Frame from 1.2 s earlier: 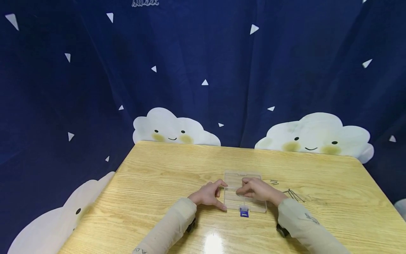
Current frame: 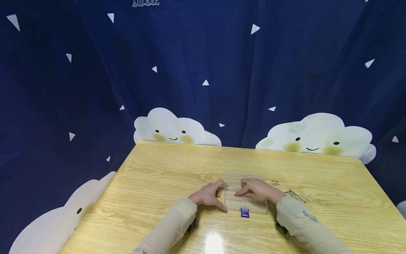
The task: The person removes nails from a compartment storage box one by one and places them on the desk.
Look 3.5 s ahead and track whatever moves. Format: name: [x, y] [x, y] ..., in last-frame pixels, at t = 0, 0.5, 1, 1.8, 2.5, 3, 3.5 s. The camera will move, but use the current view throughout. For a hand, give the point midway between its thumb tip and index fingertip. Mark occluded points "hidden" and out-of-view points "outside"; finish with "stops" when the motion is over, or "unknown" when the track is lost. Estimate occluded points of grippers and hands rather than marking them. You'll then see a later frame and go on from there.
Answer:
small metal nail: hidden hidden [238, 191] [252, 188] [265, 183] [273, 182] hidden
right hand: [240, 196] [239, 193] [240, 190] [255, 185] [269, 181] [275, 180] unknown

